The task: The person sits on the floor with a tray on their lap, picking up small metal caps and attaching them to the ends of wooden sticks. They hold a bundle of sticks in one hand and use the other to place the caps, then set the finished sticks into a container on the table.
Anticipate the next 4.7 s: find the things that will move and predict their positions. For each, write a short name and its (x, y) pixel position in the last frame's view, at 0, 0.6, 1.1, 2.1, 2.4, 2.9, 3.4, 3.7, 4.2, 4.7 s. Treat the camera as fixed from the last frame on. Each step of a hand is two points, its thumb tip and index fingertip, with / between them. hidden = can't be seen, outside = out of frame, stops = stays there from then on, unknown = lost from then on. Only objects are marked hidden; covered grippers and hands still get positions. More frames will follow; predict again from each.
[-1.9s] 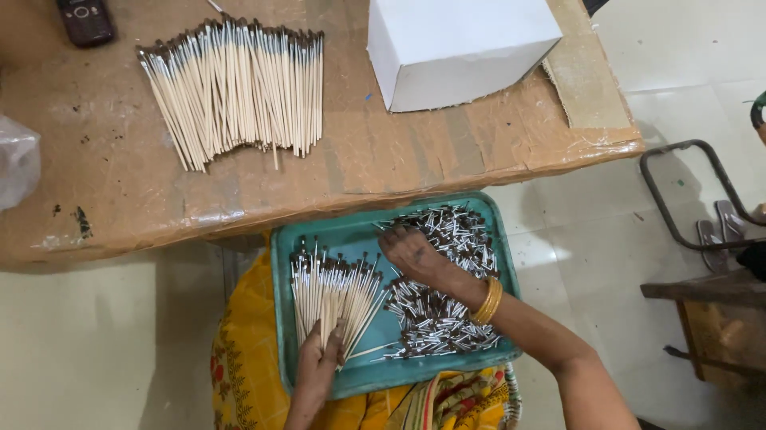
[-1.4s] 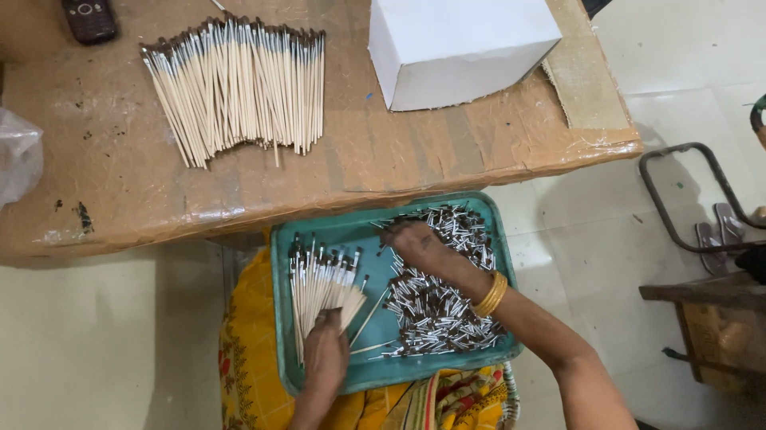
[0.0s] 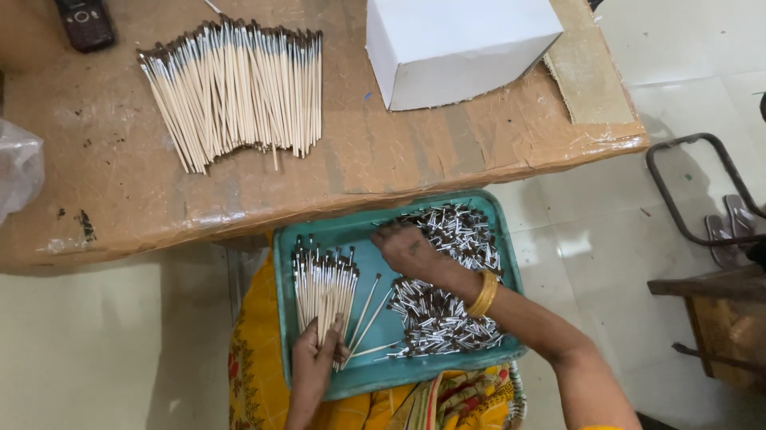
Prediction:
bundle of wooden sticks: (326, 318) (353, 322) (358, 322) (339, 318) (349, 320) (332, 323) (339, 319) (343, 313) (363, 320) (336, 318)
metal cap with bristles: hidden hidden hidden (379, 265) (393, 279) hidden hidden hidden hidden hidden
metal cap with bristles: hidden hidden hidden hidden hidden hidden (385, 269) (394, 267) (380, 283) hidden
left hand: (339, 326)/(344, 321) (372, 312)/(381, 306) (374, 318)/(387, 313) (357, 315)/(361, 303) (368, 318)/(373, 308) (341, 335)/(344, 320) (362, 313)/(367, 300) (365, 312)/(373, 300) (357, 331)/(356, 309) (350, 318)/(353, 315)
right hand: (390, 247)/(382, 240) (399, 263)/(400, 266) (405, 268)/(408, 271) (383, 256)/(383, 259) (392, 267)/(395, 271) (374, 246)/(375, 244) (388, 258)/(387, 261) (398, 255)/(398, 261) (385, 268)/(385, 269) (390, 237)/(388, 232)

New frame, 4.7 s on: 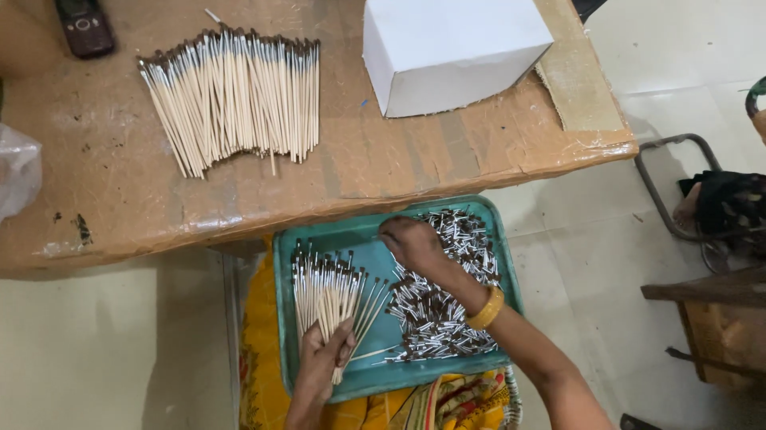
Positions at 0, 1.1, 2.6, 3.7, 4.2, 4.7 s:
bundle of wooden sticks: (332, 322) (323, 327) (339, 314) (356, 329) (322, 328) (338, 326)
left hand: (346, 322)/(349, 319) (336, 333)/(341, 327) (337, 328)/(339, 313) (359, 330)/(361, 319) (337, 327)/(342, 318) (361, 321)/(363, 312)
right hand: (386, 240)/(383, 236) (372, 251)/(369, 239) (403, 242)/(392, 239) (382, 283)/(383, 292) (378, 245)/(377, 240) (383, 273)/(384, 276)

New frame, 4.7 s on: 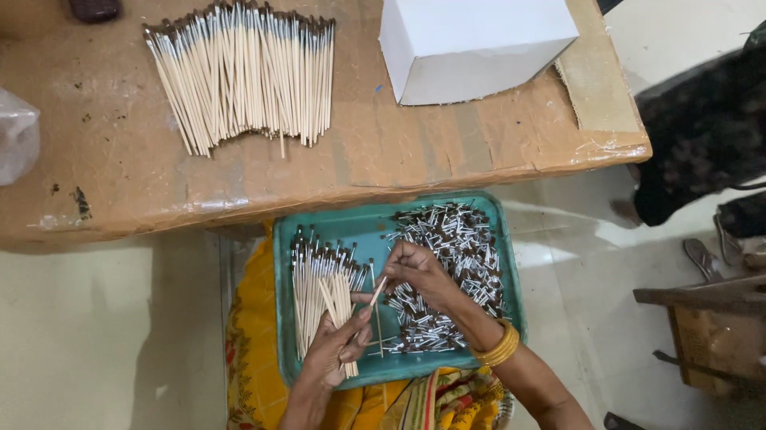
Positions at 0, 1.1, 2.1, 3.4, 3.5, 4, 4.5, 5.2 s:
bundle of wooden sticks: (341, 315) (346, 309) (330, 314) (342, 299) (325, 307) (341, 312) (346, 316) (320, 312)
left hand: (365, 312)/(367, 302) (364, 307)/(374, 297) (347, 316)/(351, 310) (338, 320)/(337, 299) (332, 321)/(331, 310) (359, 313)/(362, 300) (364, 313)/(375, 304) (327, 326)/(333, 316)
right hand: (389, 265)/(390, 268) (397, 251)/(396, 255) (387, 251)/(387, 242) (390, 241)/(385, 237) (394, 239)/(389, 234) (395, 259)/(389, 262) (400, 265)/(401, 269) (376, 238)/(374, 231)

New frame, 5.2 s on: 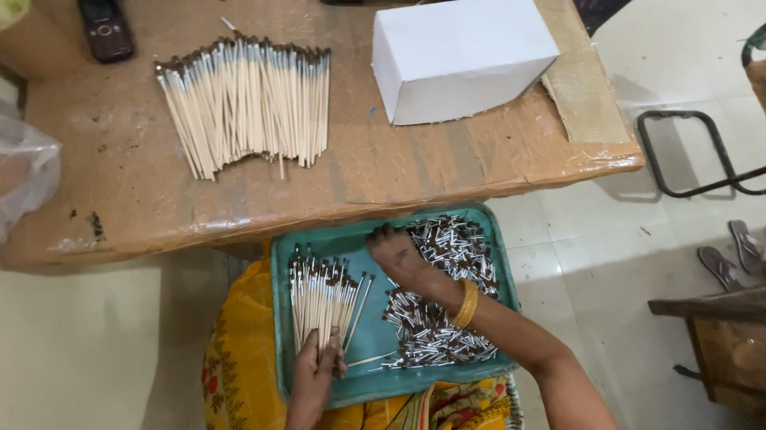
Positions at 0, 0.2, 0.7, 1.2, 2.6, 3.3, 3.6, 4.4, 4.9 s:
bundle of wooden sticks: (326, 328) (340, 324) (349, 328) (318, 337) (326, 337) (348, 331) (347, 322) (350, 330) (373, 322)
metal cap with bristles: hidden (373, 258) (387, 292) hidden hidden hidden hidden hidden hidden
metal cap with bristles: hidden hidden hidden hidden hidden (389, 294) (365, 281) hidden hidden
left hand: (333, 343)/(339, 332) (348, 328)/(354, 318) (369, 325)/(377, 317) (326, 341)/(331, 336) (332, 343)/(338, 334) (369, 330)/(373, 322) (347, 338)/(351, 326) (358, 325)/(370, 314) (374, 336)/(376, 326)
right hand: (380, 255)/(378, 248) (376, 265)/(377, 260) (388, 281)/(392, 283) (376, 259)/(380, 257) (396, 265)/(390, 250) (389, 286)/(392, 290) (372, 279)/(369, 276) (390, 269)/(390, 273) (387, 288)/(391, 293)

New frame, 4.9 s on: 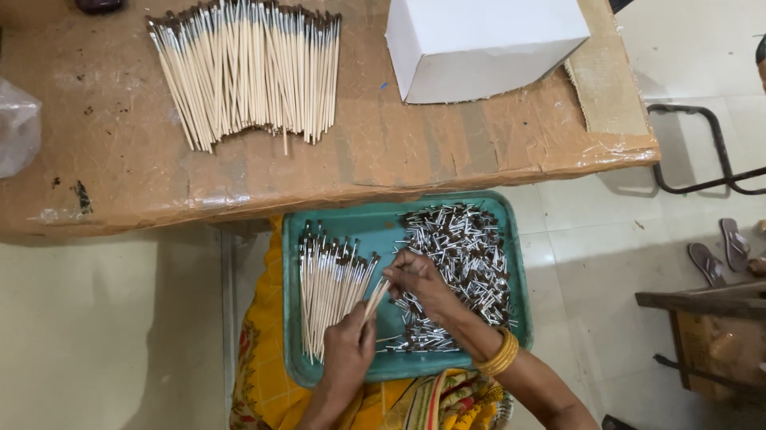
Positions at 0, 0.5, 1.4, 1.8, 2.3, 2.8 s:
bundle of wooden sticks: (372, 305) (341, 318) (361, 315) (373, 316) (334, 320) (370, 306)
left hand: (372, 319)/(375, 309) (345, 320)/(353, 314) (366, 317)/(375, 311) (371, 327)/(374, 319) (340, 324)/(340, 303) (358, 317)/(368, 309)
right hand: (388, 271)/(392, 276) (405, 252)/(396, 229) (401, 266)/(401, 273) (394, 279)/(393, 287) (395, 251)/(395, 243) (392, 265)/(394, 267)

